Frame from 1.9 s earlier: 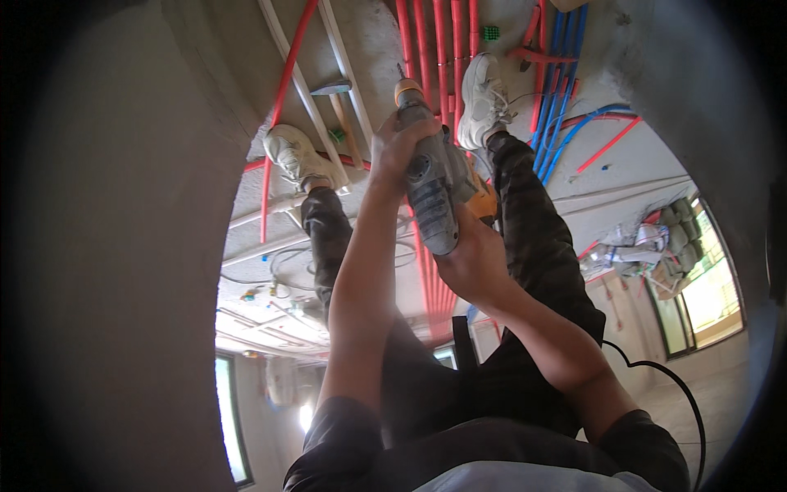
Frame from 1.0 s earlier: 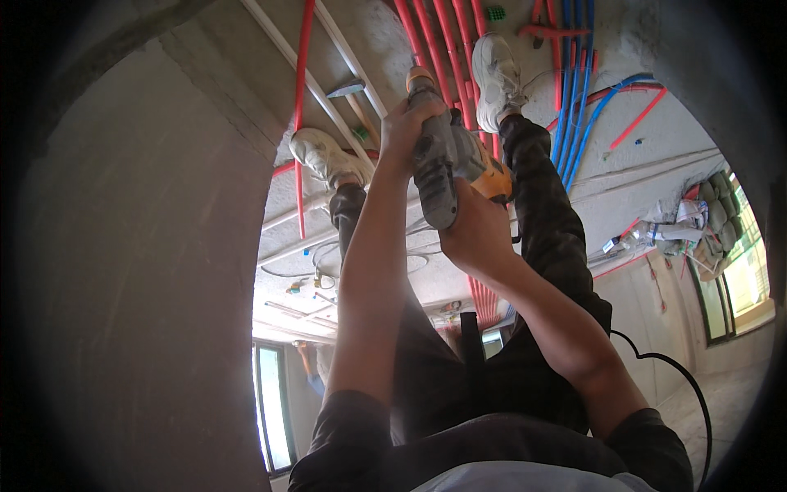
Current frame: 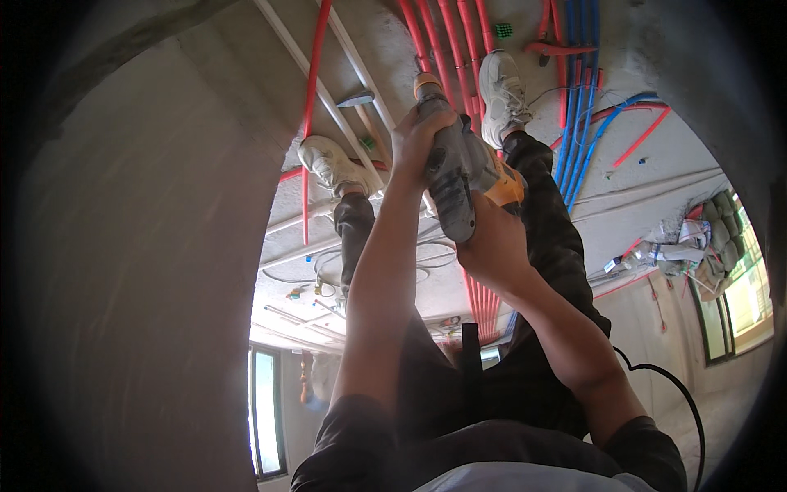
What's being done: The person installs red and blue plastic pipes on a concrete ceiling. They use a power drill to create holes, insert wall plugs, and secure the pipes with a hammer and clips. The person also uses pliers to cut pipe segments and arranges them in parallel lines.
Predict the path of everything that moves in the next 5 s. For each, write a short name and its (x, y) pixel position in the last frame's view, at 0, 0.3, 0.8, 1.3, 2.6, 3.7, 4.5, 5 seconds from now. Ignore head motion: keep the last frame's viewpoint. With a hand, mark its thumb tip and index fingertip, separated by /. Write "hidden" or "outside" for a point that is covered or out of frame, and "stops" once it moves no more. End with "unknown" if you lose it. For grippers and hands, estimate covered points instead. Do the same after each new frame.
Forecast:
grey and orange hammer drill: (459, 160) (457, 156) (458, 145) (466, 159) (467, 143) (454, 132) (465, 132) (462, 118)
left hand: (449, 115)/(446, 111) (446, 107)/(443, 105) (445, 100)/(442, 100) (452, 108)/(447, 104) (454, 97)/(448, 92) (435, 86)/(434, 87) (447, 83)/(441, 80) (442, 70)/(440, 71)
right hand: (468, 230)/(470, 210) (467, 215)/(468, 196) (457, 198)/(462, 182) (477, 219)/(478, 203) (478, 207)/(478, 186) (460, 193)/(461, 174) (481, 199)/(479, 180) (462, 173)/(472, 158)

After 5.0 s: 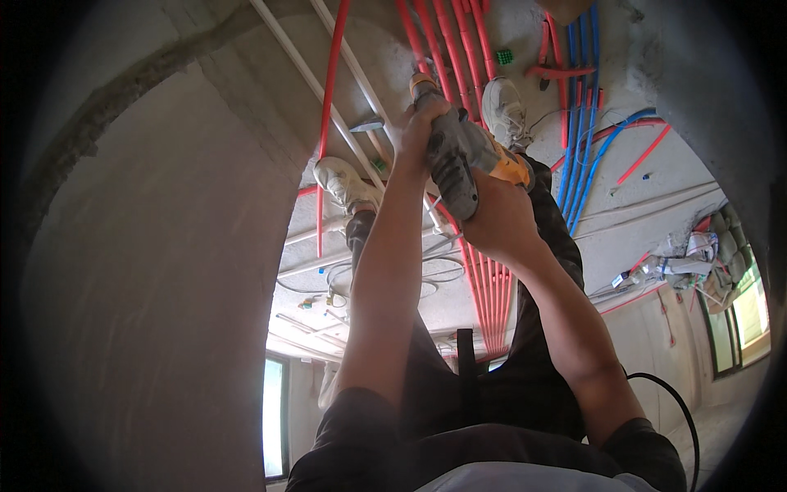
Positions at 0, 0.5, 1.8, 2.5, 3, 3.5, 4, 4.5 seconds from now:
grey and orange hammer drill: (460, 149) (472, 129) (467, 120) (425, 204) (452, 211) (474, 200) (471, 193) (465, 191)
left hand: (443, 104)/(442, 103) (449, 88)/(452, 89) (439, 76)/(443, 78) (395, 143)/(417, 147) (441, 147)/(443, 141) (467, 131)/(447, 143) (460, 130)/(446, 140) (459, 129)/(446, 144)
right hand: (457, 201)/(467, 187) (490, 175)/(489, 162) (478, 159)/(477, 148) (422, 272)/(434, 252) (459, 253)/(468, 234) (502, 230)/(505, 224) (493, 229)/(499, 222) (484, 226)/(490, 221)

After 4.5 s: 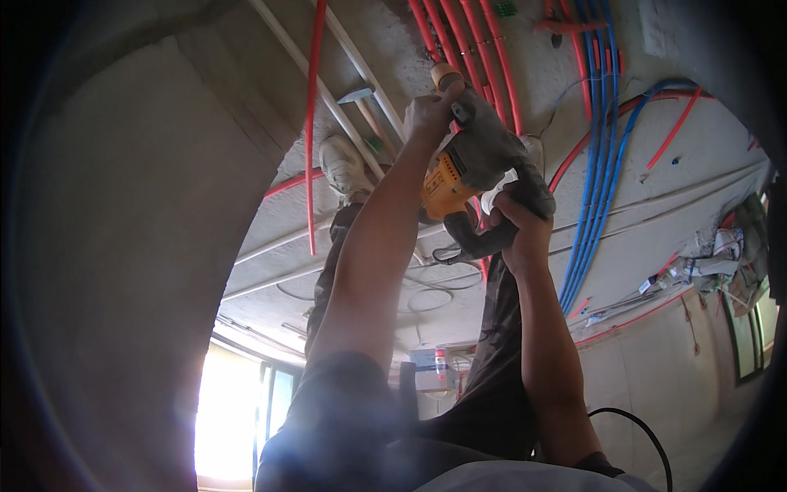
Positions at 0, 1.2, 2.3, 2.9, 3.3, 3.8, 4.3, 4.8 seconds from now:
grey and orange hammer drill: (475, 160) (511, 145) (486, 156) (481, 146) (498, 135) (499, 140) (503, 132) (491, 124)
left hand: (462, 88)/(449, 112) (481, 77)/(471, 101) (474, 93)/(454, 108) (468, 79)/(450, 98) (477, 63)/(462, 88) (474, 66)/(462, 92) (476, 60)/(464, 86) (467, 56)/(453, 74)
right hand: (501, 199)/(508, 192) (557, 170)/(559, 162) (517, 190)/(525, 182) (514, 179)/(519, 174) (538, 165)/(542, 153) (542, 172)/(549, 161) (549, 158)/(555, 149) (534, 153)/(540, 141)

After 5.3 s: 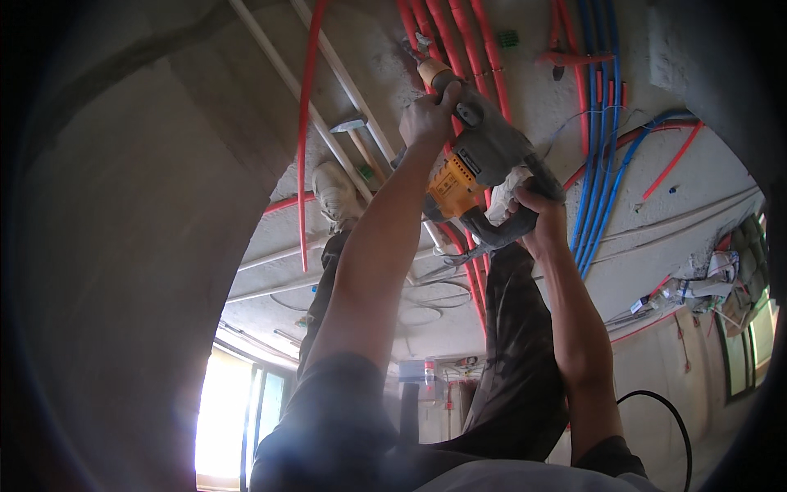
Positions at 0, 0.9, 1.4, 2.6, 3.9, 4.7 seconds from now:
grey and orange hammer drill: (480, 164) (475, 228) (425, 225) (411, 235) (478, 217) (475, 204)
left hand: (459, 86)/(444, 106) (467, 156)/(453, 176) (436, 146)/(417, 163) (424, 147)/(412, 162) (469, 138)/(452, 157) (460, 126)/(443, 139)
right hand: (517, 193)/(526, 184) (506, 271)/(513, 261) (435, 270)/(445, 269) (405, 275)/(414, 277) (513, 246)/(516, 244) (501, 236)/(507, 231)

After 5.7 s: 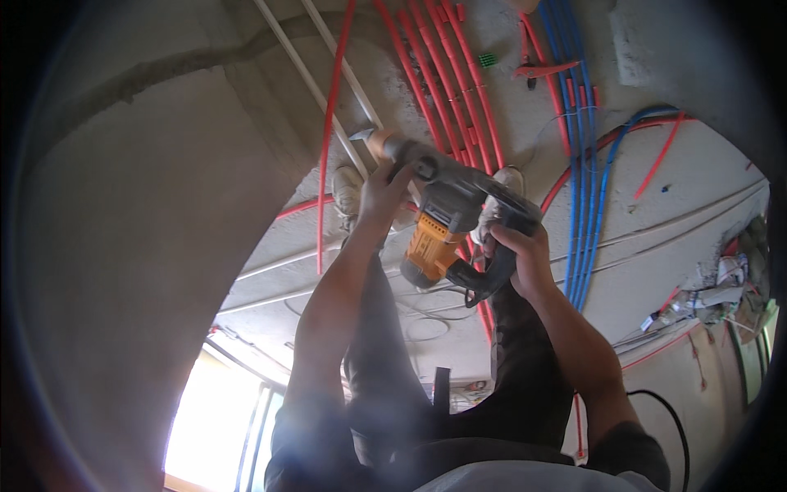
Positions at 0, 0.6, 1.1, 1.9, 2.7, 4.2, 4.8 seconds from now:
grey and orange hammer drill: (443, 215) (324, 245) (305, 228) stops
left hand: (409, 167)/(410, 171) (317, 273)/(316, 273) (318, 246)/(321, 249) (341, 122)/(332, 112) (413, 109)/(412, 103) (403, 88)/(398, 77) (404, 88)/(402, 79)
right hand: (494, 232)/(492, 218) (420, 207)/(416, 193) (445, 97)/(445, 94) outside (437, 72)/(436, 70) (435, 83)/(439, 76) (423, 63)/(423, 61)

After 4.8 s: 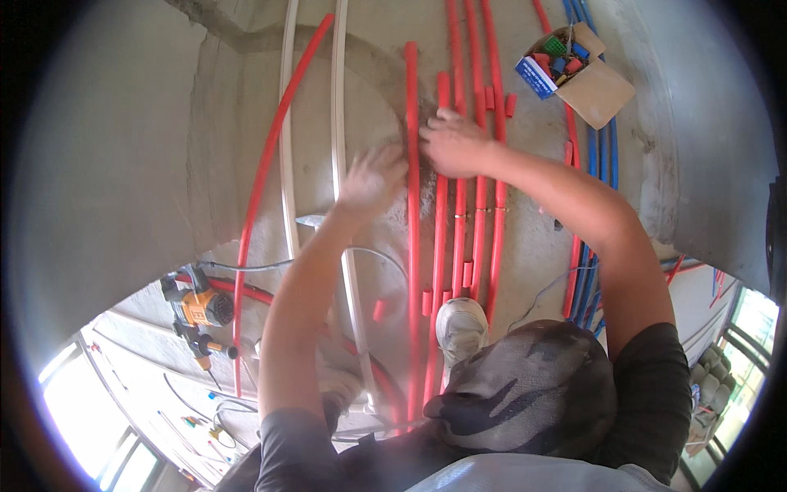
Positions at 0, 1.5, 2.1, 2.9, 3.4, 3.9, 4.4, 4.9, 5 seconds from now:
wooden-handled hammer: (316, 225) (316, 225) (316, 225) (316, 225) (316, 225) (324, 245) (292, 223) (423, 189) (455, 197)
long straight red plastic pipe: (413, 191) (388, 202) (409, 218) stops
left hand: (402, 179)/(404, 165) (394, 183)/(388, 156) (376, 165)/(364, 140) (397, 215)/(392, 202) (417, 248)/(409, 240) (328, 229)/(317, 230) (292, 212)/(284, 210) (366, 163)/(376, 133) (405, 196)/(391, 167)
right hand: (439, 154)/(439, 152) (430, 182)/(428, 171) (442, 224)/(430, 210) (467, 185)/(463, 174) (435, 214)/(425, 204) (459, 235)/(454, 227) (457, 241)/(453, 235) (413, 216)/(413, 204) (466, 232)/(469, 234)

